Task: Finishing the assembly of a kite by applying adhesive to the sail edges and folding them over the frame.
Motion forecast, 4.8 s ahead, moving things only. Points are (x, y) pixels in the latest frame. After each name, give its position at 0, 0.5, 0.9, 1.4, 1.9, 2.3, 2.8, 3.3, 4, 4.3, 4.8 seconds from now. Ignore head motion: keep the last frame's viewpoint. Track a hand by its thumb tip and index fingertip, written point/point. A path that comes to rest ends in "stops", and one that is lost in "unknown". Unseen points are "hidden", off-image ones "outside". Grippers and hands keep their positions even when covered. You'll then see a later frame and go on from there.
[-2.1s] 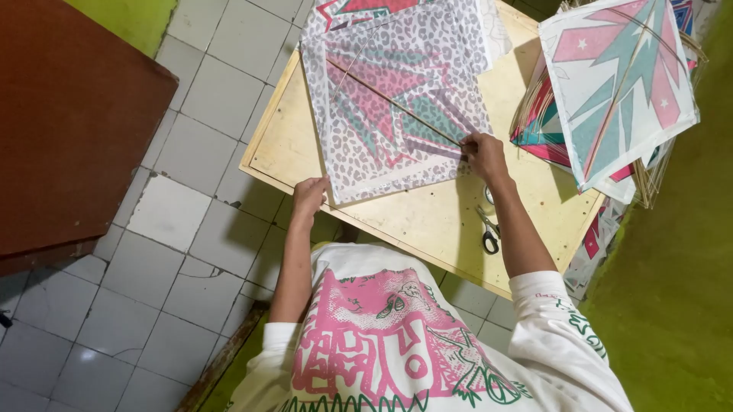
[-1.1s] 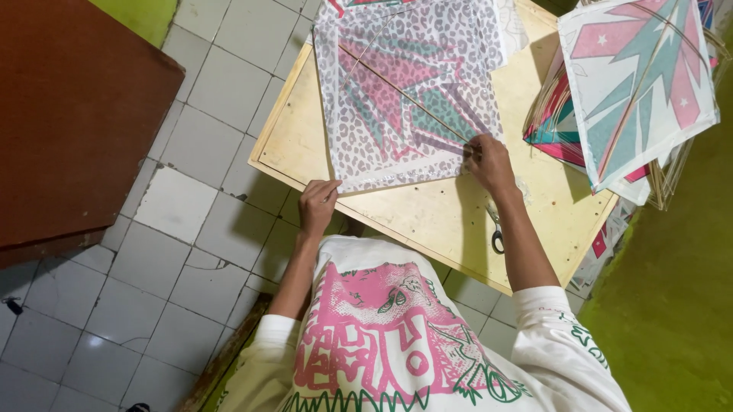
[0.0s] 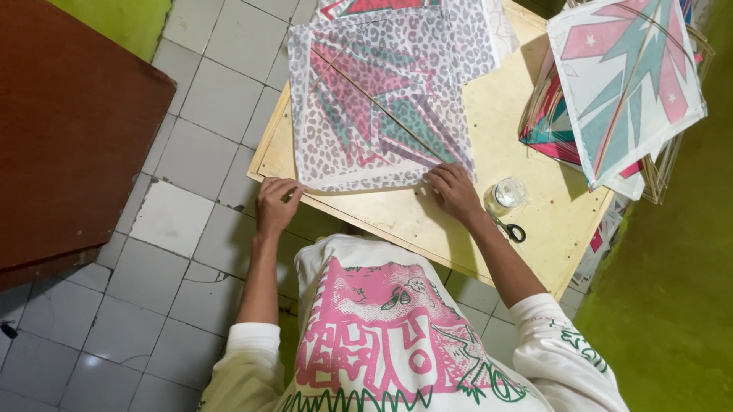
leopard-print kite with pink and teal pattern: (379, 101) (371, 104) (371, 101) (369, 100) (369, 100) (370, 99) (368, 97) (364, 108) stops
left hand: (302, 188)/(300, 187) (298, 188)/(297, 187) (297, 184)/(297, 179) (296, 184)/(290, 163) (292, 179)/(291, 163) (296, 178)/(289, 163) (293, 177)/(287, 161) (278, 170)/(277, 160) (321, 189)/(321, 185) (324, 188)/(319, 176) (347, 231)/(352, 197)
right hand: (428, 186)/(424, 175) (324, 192)/(320, 183) (324, 182)/(316, 172) (323, 181)/(317, 166) (306, 180)/(313, 164) (312, 179)/(315, 162) (304, 178)/(312, 160) (358, 193)/(361, 171) (370, 199)/(372, 188) (371, 197)/(375, 184) (381, 190)/(386, 179)

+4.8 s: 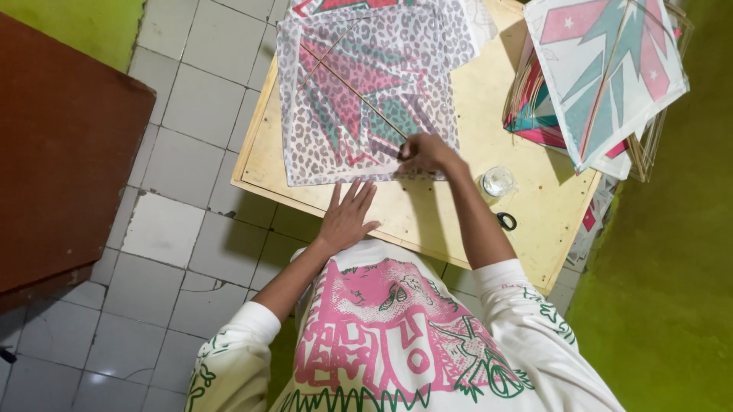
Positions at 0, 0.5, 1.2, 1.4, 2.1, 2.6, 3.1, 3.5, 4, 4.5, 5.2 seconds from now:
left hand: (381, 222)/(376, 187) (382, 205)/(374, 183) (401, 188)/(401, 181) (401, 189)/(400, 181) (431, 224)/(432, 189) (434, 224)/(432, 184) (453, 188)/(455, 168) (405, 214)/(406, 184) (369, 207)/(352, 179) (345, 204)/(329, 181) (316, 207)/(293, 182)
right hand: (402, 172)/(404, 160) (424, 178)/(427, 163) (460, 194)/(462, 192) (462, 191)/(465, 189) (462, 173)/(472, 176) (446, 194)/(457, 175) (454, 184)/(466, 170) (396, 210)/(409, 179) (363, 212)/(372, 178) (350, 210)/(355, 177) (326, 209)/(319, 187)

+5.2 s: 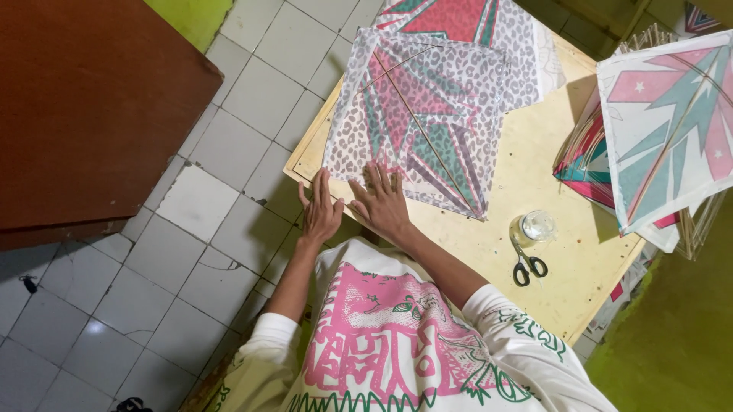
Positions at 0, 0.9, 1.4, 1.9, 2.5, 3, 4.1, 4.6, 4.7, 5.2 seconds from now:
leopard-print kite with pink and teal pattern: (415, 119) (410, 123) (414, 123) (418, 120) (432, 121) (456, 128) (445, 117) stops
left hand: (341, 198)/(327, 169) (322, 185)/(318, 170) (324, 172)/(315, 171) (323, 172)/(328, 168) (353, 156)/(346, 142) (398, 193)/(402, 187) (363, 211)/(358, 206) stops
right hand: (350, 202)/(350, 180) (326, 190)/(325, 169) (325, 181)/(329, 169) (453, 185)/(456, 176) (449, 189)/(455, 181) (427, 193)/(432, 186) (391, 199)/(386, 192) (375, 190)/(374, 187) (376, 189)/(374, 186) (518, 221)/(542, 225)

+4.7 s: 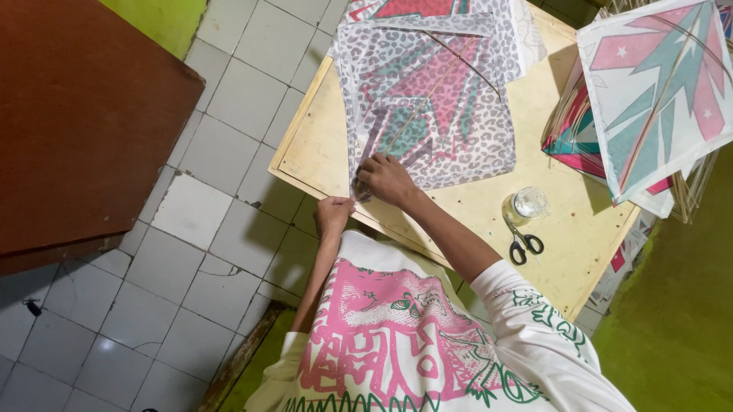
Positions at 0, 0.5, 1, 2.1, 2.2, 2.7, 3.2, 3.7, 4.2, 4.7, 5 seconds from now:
left hand: (353, 200)/(350, 201) (348, 204)/(352, 199) (364, 217)/(360, 203) (370, 225)/(361, 219) (370, 227)/(361, 223) (339, 204)/(340, 205) (345, 193)/(347, 194) (344, 196)/(345, 192) (346, 199)/(349, 199) (352, 200)/(350, 197) (353, 200)/(348, 193)
right hand: (364, 181)/(362, 178) (508, 201)/(533, 203) (505, 202)/(517, 209) (377, 216)/(363, 198) (373, 215)/(357, 199) (372, 216)/(363, 205) (362, 177)/(354, 172) (362, 177)/(354, 168) (363, 174)/(355, 167) (371, 181)/(362, 171) (401, 194)/(393, 179)

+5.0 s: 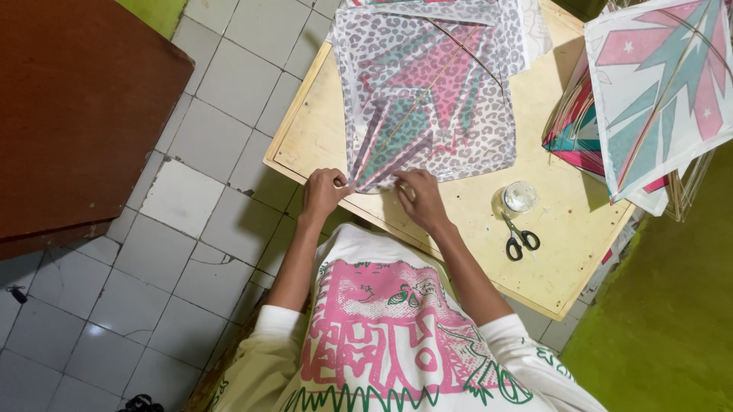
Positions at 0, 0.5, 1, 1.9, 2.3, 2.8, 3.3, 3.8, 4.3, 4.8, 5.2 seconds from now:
leopard-print kite with pink and teal pattern: (425, 95) (424, 93) (420, 93) (416, 90) (410, 96) (402, 101) stops
left hand: (349, 193)/(344, 186) (348, 190)/(347, 185) (340, 190)/(341, 190) (361, 195)/(358, 179) (331, 186)/(336, 178) (358, 175)/(361, 163) (390, 181)/(390, 175) (393, 179)/(392, 176) (393, 180)/(392, 175) stops
right hand: (398, 188)/(391, 173) (423, 188)/(418, 175) (425, 176)/(418, 167) (490, 155)/(497, 140) (520, 175)/(531, 160) (456, 198)/(470, 188) (454, 192)/(465, 185) (454, 208)/(464, 190) (457, 201)/(458, 192) stops

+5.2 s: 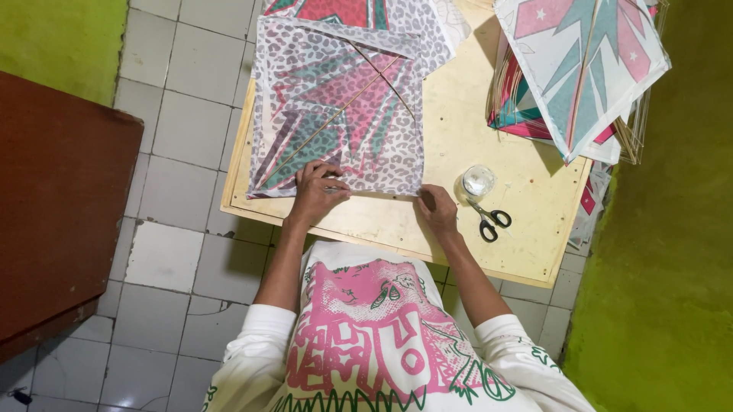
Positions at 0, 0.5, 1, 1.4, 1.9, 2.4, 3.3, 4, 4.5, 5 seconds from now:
left hand: (349, 197)/(347, 191) (350, 192)/(347, 189) (349, 193)/(346, 188) (365, 206)/(363, 196) (407, 196)/(406, 194) (415, 191)/(424, 182) (412, 190)/(409, 189) stops
right hand: (417, 195)/(422, 187) (418, 195)/(414, 187) (419, 189)/(418, 173) (418, 199)/(423, 186) (429, 197)/(438, 191) (418, 196)/(430, 185) (422, 194)/(426, 180) (466, 180)/(478, 175) (436, 195)/(448, 182) (416, 196)/(419, 194)

